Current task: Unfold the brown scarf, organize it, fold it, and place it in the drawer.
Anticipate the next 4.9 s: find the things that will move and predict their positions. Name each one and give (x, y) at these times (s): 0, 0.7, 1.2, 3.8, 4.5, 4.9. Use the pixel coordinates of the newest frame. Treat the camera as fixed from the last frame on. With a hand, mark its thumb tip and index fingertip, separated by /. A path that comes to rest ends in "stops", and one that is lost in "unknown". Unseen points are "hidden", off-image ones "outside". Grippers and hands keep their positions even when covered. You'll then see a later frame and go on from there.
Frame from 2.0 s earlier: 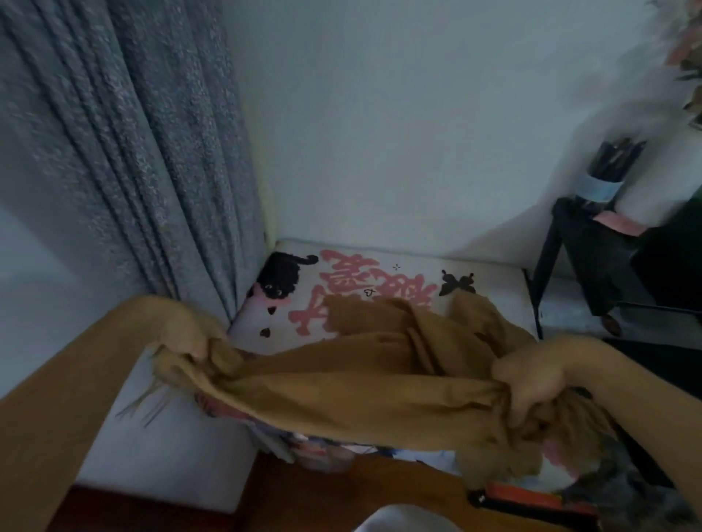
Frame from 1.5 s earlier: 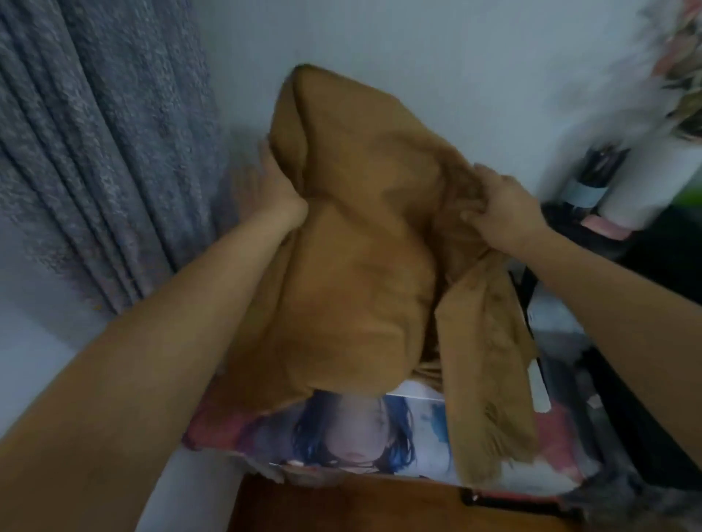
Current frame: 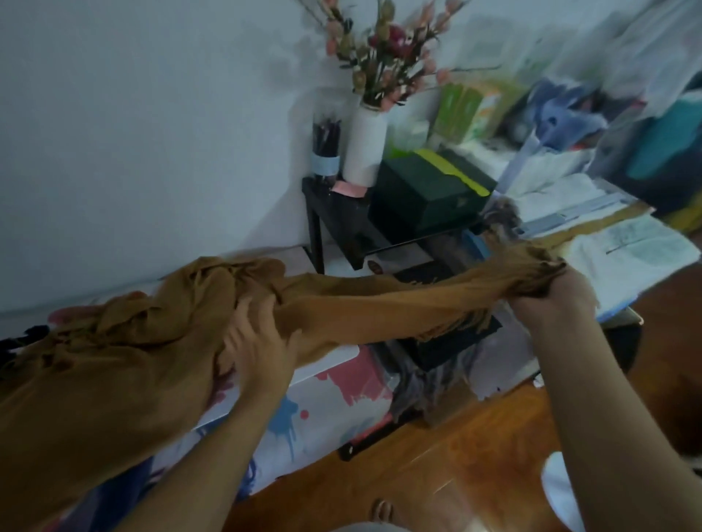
brown fringed scarf: (203, 329) (319, 320) (314, 336) (189, 322) (143, 307) (207, 382)
left hand: (298, 338)/(267, 300) (454, 309)/(451, 307) (394, 334)/(398, 330) outside outside outside
right hand: (539, 256)/(527, 233) (434, 349)/(413, 330) (474, 296)/(463, 253) (313, 249)/(316, 251) (341, 286)/(332, 272) (366, 373)/(345, 354)

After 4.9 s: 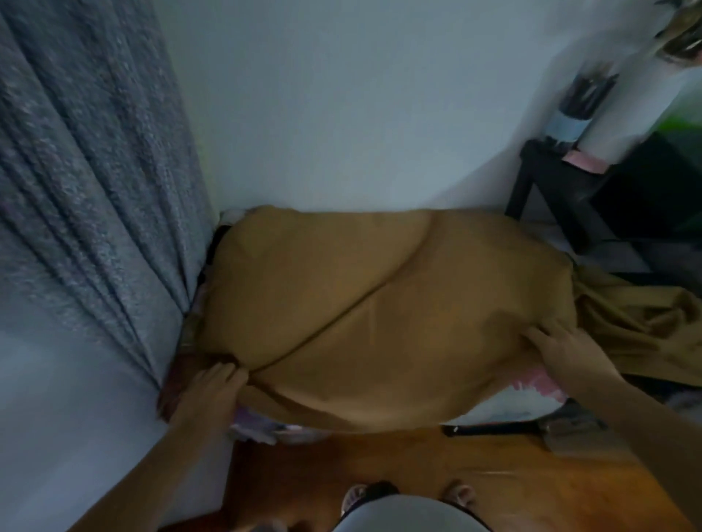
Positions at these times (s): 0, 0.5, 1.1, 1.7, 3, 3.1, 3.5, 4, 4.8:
brown fringed scarf: (400, 313) (404, 320) (401, 322) (424, 319) (528, 334) (512, 330) (473, 326) (429, 325) (402, 334)
left hand: (238, 402)/(239, 386) (254, 456)/(266, 428) (167, 433)/(170, 420) (363, 385)/(365, 361) (363, 375)/(353, 359) (366, 370)/(369, 356) (399, 362)/(414, 374) (368, 380)/(365, 413) (310, 407)/(309, 427)
right hand: (555, 367)/(534, 339) (553, 434)/(547, 419) (474, 415)/(507, 422) (463, 371)/(466, 368) (670, 300)/(653, 321) (554, 341)/(564, 374) (424, 376)/(404, 373) (417, 387)/(410, 400) (567, 337)/(565, 337)

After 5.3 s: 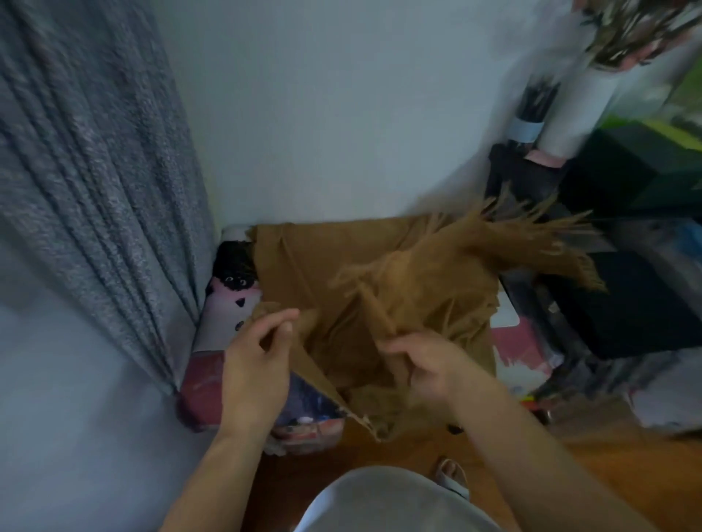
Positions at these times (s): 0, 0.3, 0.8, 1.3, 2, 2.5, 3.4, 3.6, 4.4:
brown fringed scarf: (384, 302) (372, 313) (369, 304) (362, 309) (359, 314) (362, 285) (364, 308) (366, 308) (385, 300)
left hand: (285, 322)/(299, 310) (280, 336)/(273, 312) (325, 356)/(315, 345) (328, 360)/(320, 346) (325, 359)/(325, 360) (333, 348)/(330, 345) (312, 353)/(318, 349) (307, 349)/(320, 349) (297, 234)/(294, 210)
right hand: (376, 351)/(372, 340) (444, 282)/(436, 297) (368, 348)/(377, 313) (369, 338)/(372, 315) (394, 324)/(400, 319) (339, 314)/(340, 317) (341, 359)/(332, 356) (340, 360)/(329, 359) (409, 311)/(408, 301)

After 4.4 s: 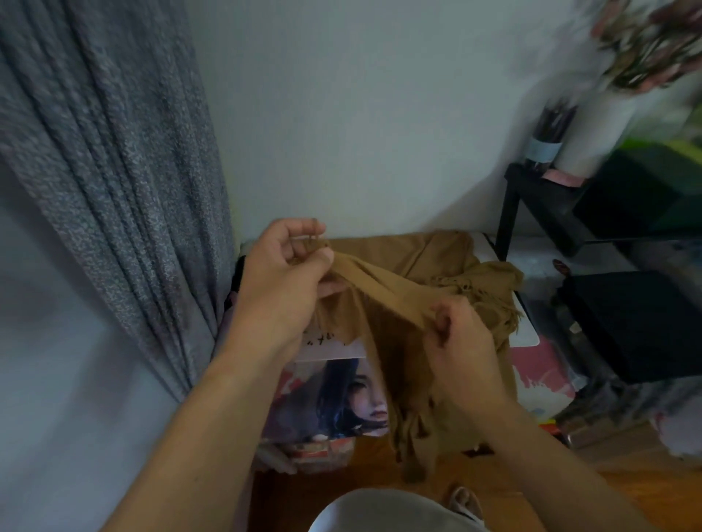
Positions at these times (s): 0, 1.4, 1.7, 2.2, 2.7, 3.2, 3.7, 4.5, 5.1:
brown fringed scarf: (411, 318) (460, 161) (452, 124) (438, 135) (472, 118) (421, 251) (421, 291) (491, 303) (511, 301)
left hand: (328, 253)/(326, 230) outside outside outside outside (213, 153)/(223, 134) (268, 220)/(285, 214) (326, 278)/(334, 277) (313, 255)/(319, 264)
right hand: (433, 329)/(433, 319) (509, 85)/(505, 113) (486, 158)/(474, 174) (556, 129)/(555, 120) (683, 12)/outside (510, 172)/(498, 181) (525, 234)/(510, 234) (565, 241)/(558, 237) (578, 248)/(574, 230)

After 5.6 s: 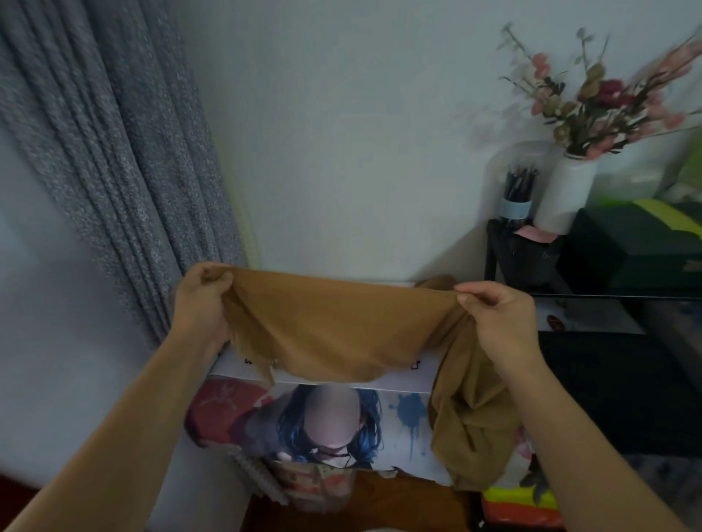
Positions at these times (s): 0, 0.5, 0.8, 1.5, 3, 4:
brown fringed scarf: (384, 335) (411, 371) (416, 344) (394, 275) (389, 361) (386, 408)
left hand: (230, 277)/(234, 270) (388, 298)/(390, 312) (400, 248)/(403, 254) (328, 64)/(328, 78) (246, 361)/(247, 374) (219, 474)/(229, 450)
right hand: (461, 296)/(452, 286) (396, 297)/(395, 290) (447, 323)/(449, 316) (513, 311)/(505, 315) (555, 451)/(566, 451) (539, 523)/(533, 514)

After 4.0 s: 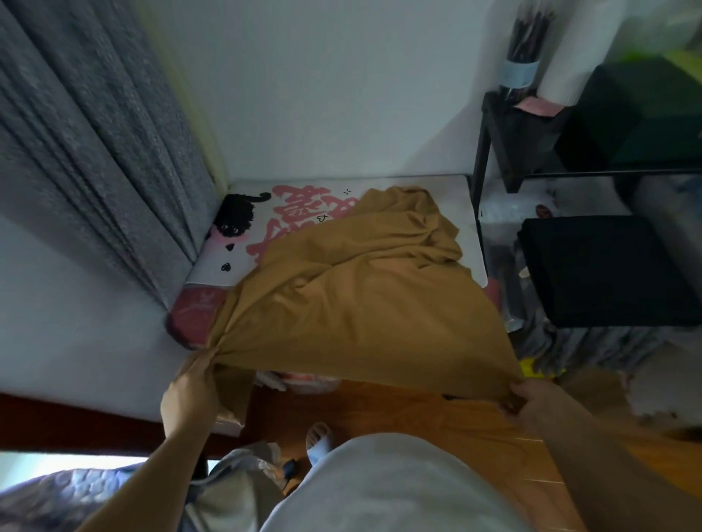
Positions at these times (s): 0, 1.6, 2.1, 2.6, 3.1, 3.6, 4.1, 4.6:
brown fringed scarf: (367, 302) (287, 151) (309, 206) (329, 255) (300, 129) (365, 277) (353, 302) (324, 268)
left hand: (204, 369)/(212, 348) (147, 94)/(149, 106) unknown
right hand: (507, 387)/(502, 381) outside unknown

